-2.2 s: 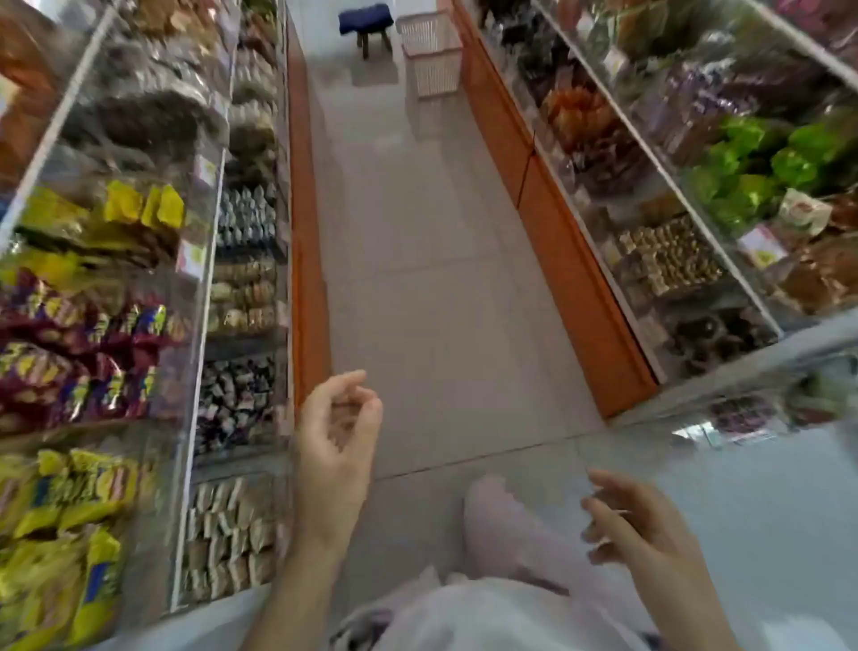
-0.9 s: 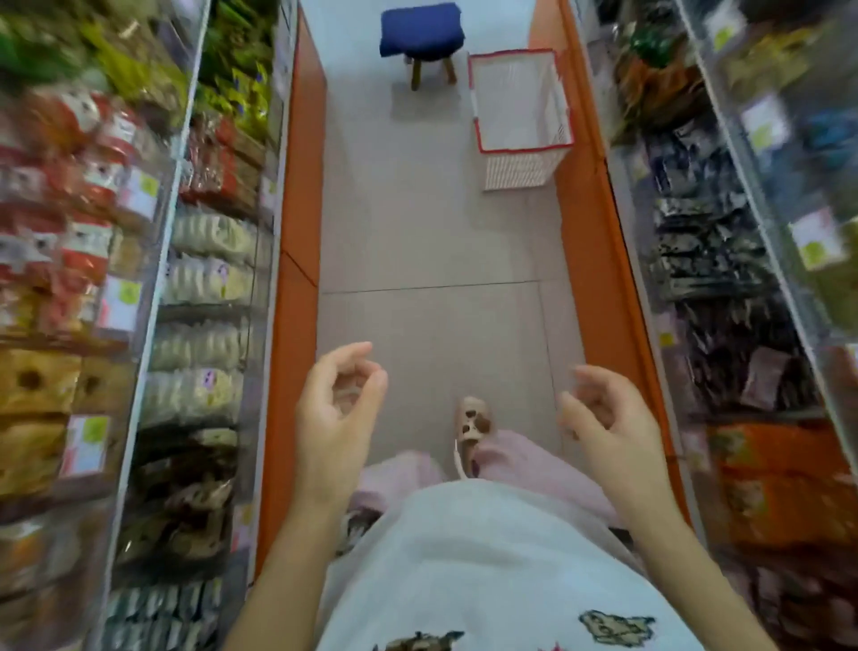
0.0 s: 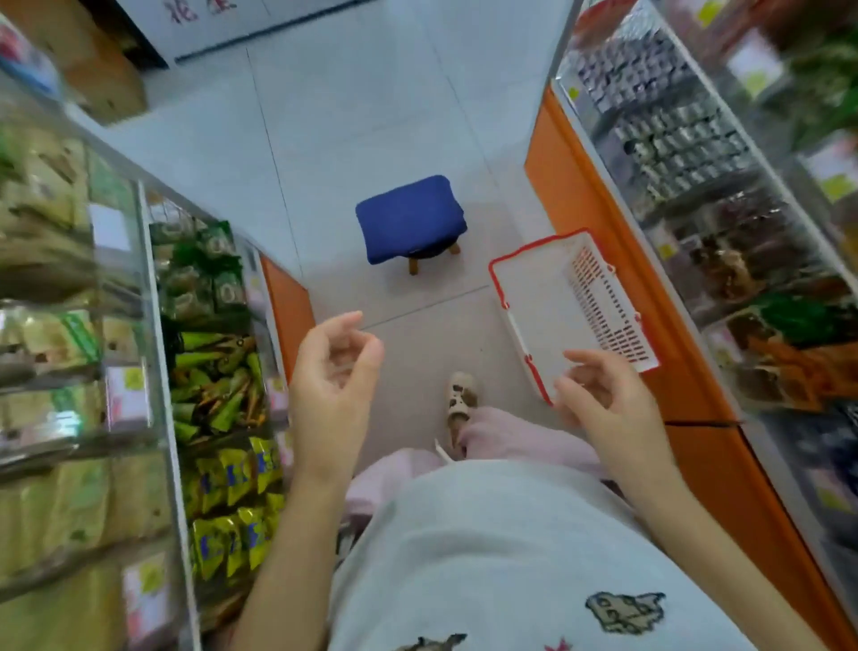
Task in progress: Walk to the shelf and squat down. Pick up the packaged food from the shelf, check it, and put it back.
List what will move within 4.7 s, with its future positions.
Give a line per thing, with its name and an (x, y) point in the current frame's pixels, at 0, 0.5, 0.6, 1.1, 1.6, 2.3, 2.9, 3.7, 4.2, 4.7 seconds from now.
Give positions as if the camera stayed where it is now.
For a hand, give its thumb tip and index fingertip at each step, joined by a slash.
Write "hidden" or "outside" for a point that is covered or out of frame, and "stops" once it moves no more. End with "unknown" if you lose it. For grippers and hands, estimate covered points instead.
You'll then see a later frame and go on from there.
small white and yellow snack packet: hidden hidden hidden hidden hidden (577, 64) (571, 56) (565, 64) (562, 60) (559, 71)
left hand: (371, 338)/(361, 311) (344, 16)/outside outside outside (579, 39)/(593, 25) (569, 62)/(594, 31) (561, 50)/(569, 60) (566, 43)/(558, 55) (555, 50)/(571, 44) (562, 61)/(556, 65)
right hand: (560, 378)/(561, 351) (469, 76)/(478, 60) (475, 89)/(483, 63) (579, 20)/(591, 14) (592, 60)/(603, 52) (585, 50)/(588, 52) (594, 61)/(587, 65) (581, 72)/(577, 75) (575, 66)/(581, 63) (576, 65)/(569, 69)

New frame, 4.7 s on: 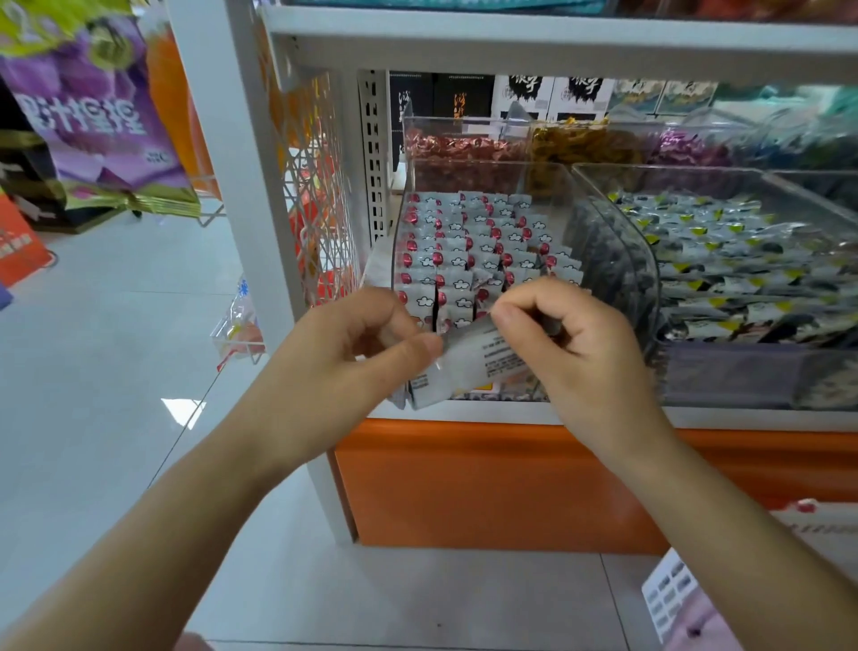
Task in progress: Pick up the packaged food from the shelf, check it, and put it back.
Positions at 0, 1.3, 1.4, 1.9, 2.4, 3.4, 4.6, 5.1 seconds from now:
small white and yellow snack packet: (469, 360) (480, 272) (465, 279) (415, 321) stops
small white and yellow snack packet: hidden hidden hidden hidden (412, 275) (470, 278) (470, 343) (475, 332)
left hand: (437, 335)/(423, 358) (427, 331)/(400, 248) (425, 342)/(397, 248) (423, 347)/(397, 243) (426, 330)/(401, 236) (378, 256)/(395, 323) (443, 313)/(434, 335) (431, 303)/(452, 294)
right hand: (495, 306)/(485, 331) (514, 244)/(520, 237) (477, 256)/(487, 240) (404, 300)/(406, 317) (402, 250)/(414, 258) (541, 303)/(544, 297) (501, 311)/(497, 322) (519, 306)/(504, 328)

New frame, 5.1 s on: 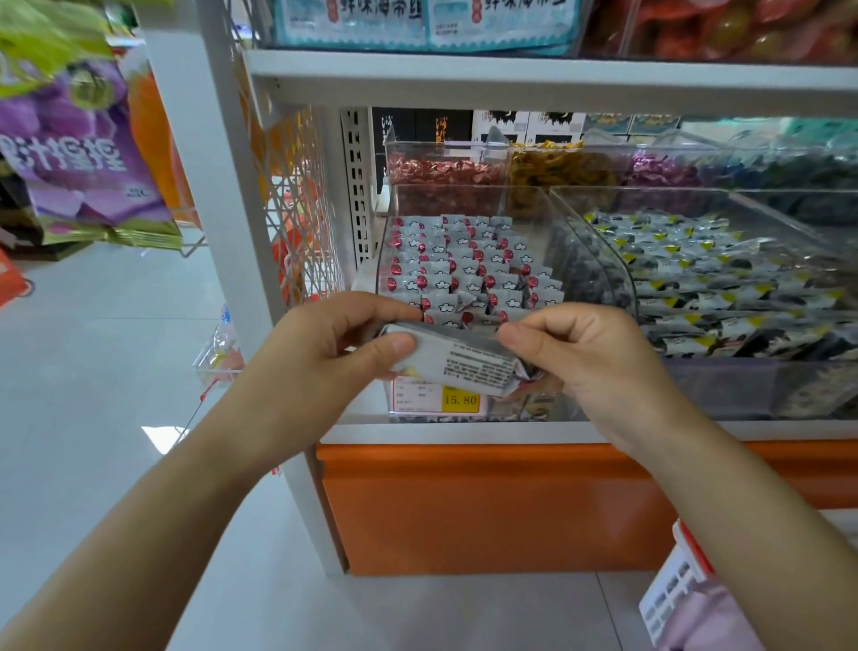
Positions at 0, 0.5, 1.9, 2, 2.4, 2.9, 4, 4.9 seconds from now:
small white and yellow snack packet: (459, 360) (457, 367) (444, 277) (424, 286) (398, 319) (398, 319) hidden hidden
small white and yellow snack packet: hidden hidden hidden hidden hidden (414, 257) (454, 316) (480, 354)
left hand: (414, 330)/(435, 321) (414, 330)/(437, 305) (401, 342)/(406, 320) (399, 339)/(409, 323) (373, 318)/(379, 293) (366, 295)/(357, 248) (372, 293)/(383, 307) (445, 344)/(463, 328)
right hand: (501, 331)/(487, 353) (488, 347)/(491, 355) (439, 255)/(457, 230) (400, 277)/(421, 245) (425, 266)/(390, 275) (429, 205)/(432, 210) (528, 315)/(524, 313) (511, 314)/(509, 325)

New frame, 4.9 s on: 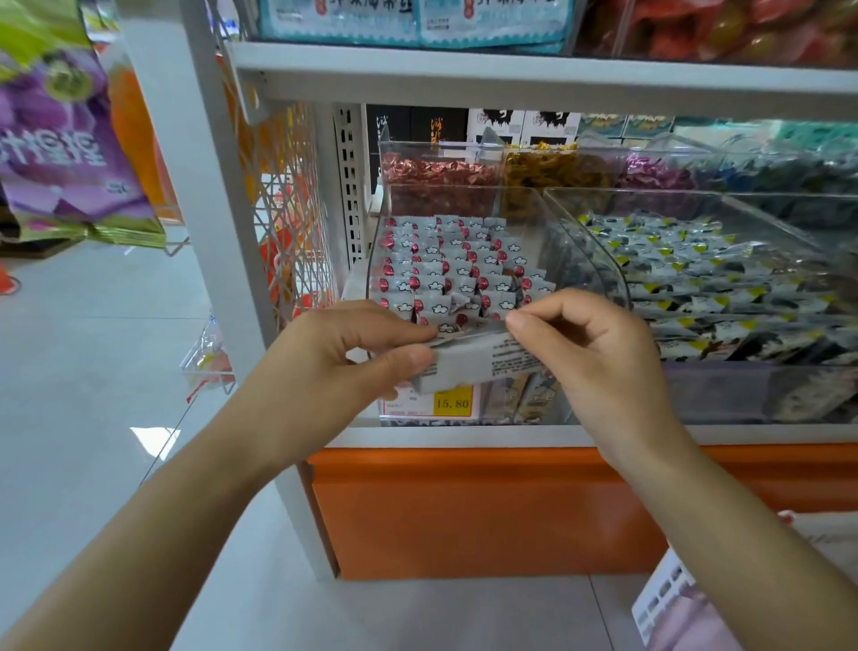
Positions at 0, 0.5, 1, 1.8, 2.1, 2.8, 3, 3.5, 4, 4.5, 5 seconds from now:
small white and yellow snack packet: (472, 357) (468, 363) (457, 365) (445, 326) (494, 274) (460, 250) (448, 252) (398, 293) hidden hidden hidden
small white and yellow snack packet: hidden hidden hidden hidden hidden hidden hidden hidden (397, 266) (404, 253) (493, 275)
left hand: (435, 347)/(455, 330) (409, 354)/(418, 355) (391, 320)/(388, 352) (403, 305)/(412, 309) (383, 276)/(380, 248) (442, 308)/(408, 300) (435, 313)/(402, 319) (410, 319)/(374, 267) (409, 324)/(366, 240) (410, 318)/(366, 230) (441, 281)/(409, 225)
right hand: (504, 317)/(502, 328) (501, 319)/(499, 339) (496, 329)/(493, 350) (503, 322)/(479, 287) (530, 271)/(536, 243) (479, 227)/(493, 223) (462, 225)/(476, 215) (376, 287)/(386, 275) (389, 263)/(390, 267) (419, 214)/(420, 215) (557, 245)/(547, 258)

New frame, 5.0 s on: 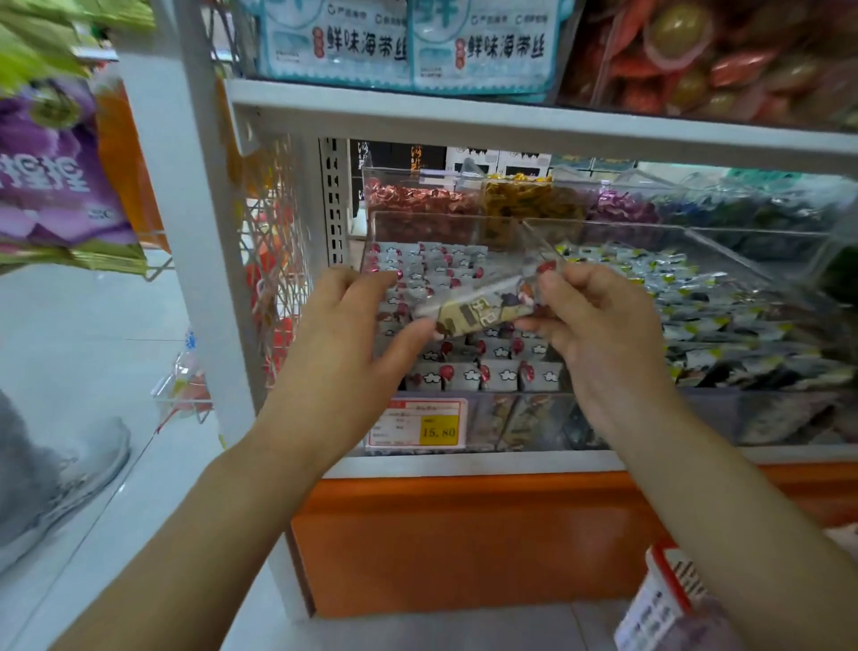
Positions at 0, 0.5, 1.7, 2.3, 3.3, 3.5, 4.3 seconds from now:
small white and yellow snack packet: (480, 305) (488, 315) (489, 365) (464, 330) (395, 269) (385, 295) hidden
left hand: (430, 312)/(398, 255) (420, 291)/(438, 314) (459, 343)/(450, 351) (444, 338)/(440, 302) (408, 345)/(362, 264) (401, 344)/(362, 264) (390, 329)/(356, 261)
right hand: (541, 278)/(532, 290) (558, 324)/(547, 321) (518, 325)/(509, 344) (526, 320)/(503, 294) (370, 264)/(391, 213) (361, 307)/(370, 281) (393, 211)/(391, 215)

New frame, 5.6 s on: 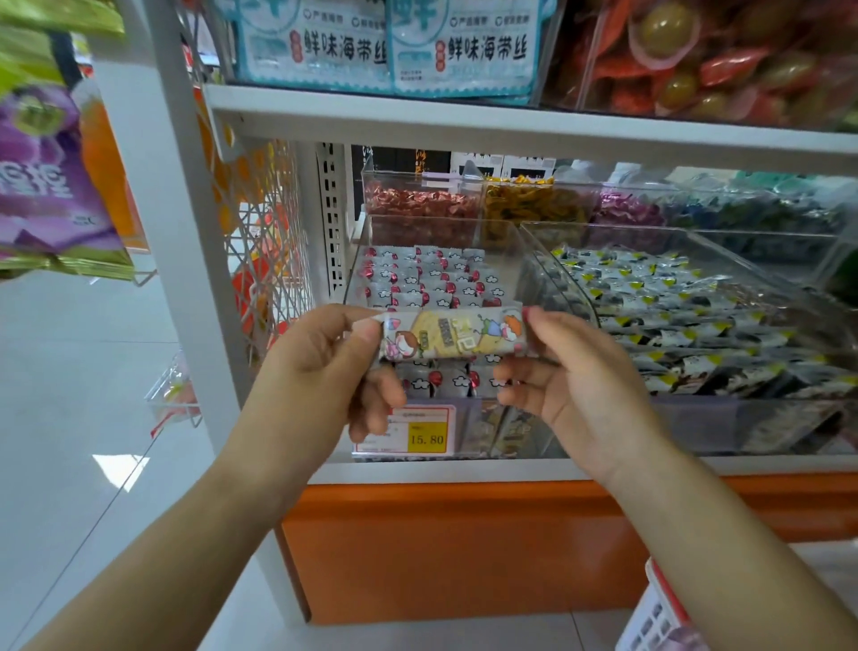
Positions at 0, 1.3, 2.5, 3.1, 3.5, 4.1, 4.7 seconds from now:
small white and yellow snack packet: (453, 334) (436, 386) (442, 319) (377, 286) hidden hidden hidden
small white and yellow snack packet: hidden hidden hidden hidden (379, 271) (437, 252) (439, 329)
left hand: (371, 317)/(399, 338) (406, 349)/(395, 381) (390, 298)/(390, 259) (400, 342)/(355, 262) (395, 348)/(352, 262) (364, 295)/(338, 241) (351, 309)/(374, 350)
right hand: (518, 314)/(505, 330) (468, 348)/(464, 361) (478, 303)/(466, 285) (360, 293)/(386, 300) (378, 272)/(380, 274) (495, 220)/(486, 229) (519, 346)/(509, 345)

